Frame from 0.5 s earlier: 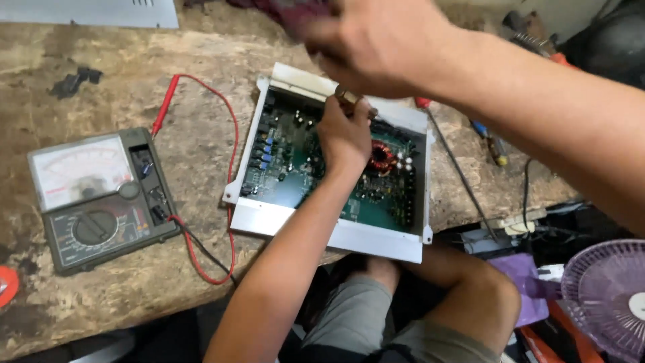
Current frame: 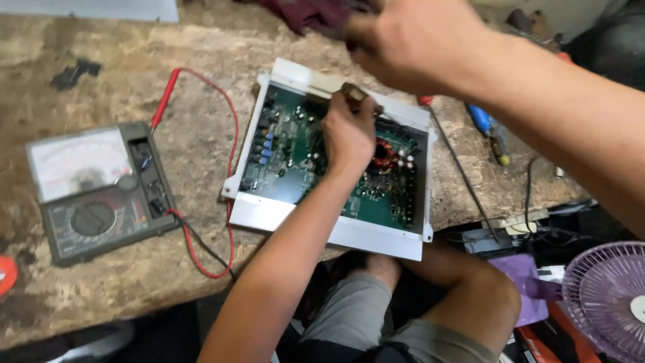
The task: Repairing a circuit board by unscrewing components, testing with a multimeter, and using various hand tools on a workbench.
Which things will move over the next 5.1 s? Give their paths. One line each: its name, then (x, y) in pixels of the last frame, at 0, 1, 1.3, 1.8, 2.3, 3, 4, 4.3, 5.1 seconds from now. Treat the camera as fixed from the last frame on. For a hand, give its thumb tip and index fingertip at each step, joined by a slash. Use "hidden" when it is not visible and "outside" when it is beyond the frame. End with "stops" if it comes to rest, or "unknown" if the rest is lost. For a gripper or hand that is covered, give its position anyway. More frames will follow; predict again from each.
amber-handled screwdriver: (371, 106) (373, 112) (374, 114) (374, 117) (377, 114) (377, 111) (381, 112) (382, 113) (384, 117)
dark long-nose pliers: (341, 30) (334, 77) (339, 81) (326, 69) (305, 42) (333, 60) (342, 67) (328, 77) (328, 37)
left hand: (368, 99)/(357, 102) (361, 99)/(356, 105) (359, 104)/(355, 105) (361, 99)/(353, 101) (362, 98)/(362, 97) (365, 102)/(364, 106) (370, 100)/(364, 103) (369, 105)/(366, 107) (372, 103)/(372, 100)
right hand: (356, 45)/(360, 31) (338, 91)/(336, 72) (342, 91)/(342, 77) (321, 85)/(300, 54) (313, 60)/(311, 31) (338, 72)/(369, 61) (358, 77)/(359, 72) (326, 92)/(298, 63) (331, 52)/(336, 36)

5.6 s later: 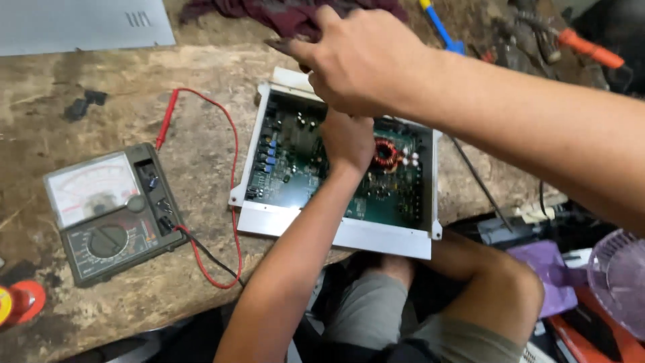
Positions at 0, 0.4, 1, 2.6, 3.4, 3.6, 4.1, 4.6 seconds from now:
amber-handled screwdriver: (375, 115) (376, 115) (376, 114) (386, 105) (383, 109) (416, 116) (424, 221) (511, 288)
dark long-nose pliers: (297, 49) (311, 56) (334, 66) (320, 18) (490, 308) (518, 275) (480, 277) (492, 278)
left hand: (361, 99)/(365, 114) (358, 107)/(364, 118) (366, 101)/(362, 108) (375, 97)/(366, 104) (368, 94)/(360, 97) (401, 104)/(388, 109) (424, 239)/(411, 224) (499, 306)/(509, 294)
right hand: (313, 64)/(290, 38) (334, 84)/(348, 84) (350, 71)/(356, 70) (350, 45)/(332, 16) (482, 319)/(486, 295) (512, 291)/(518, 290) (480, 293)/(477, 298) (491, 295)/(478, 289)

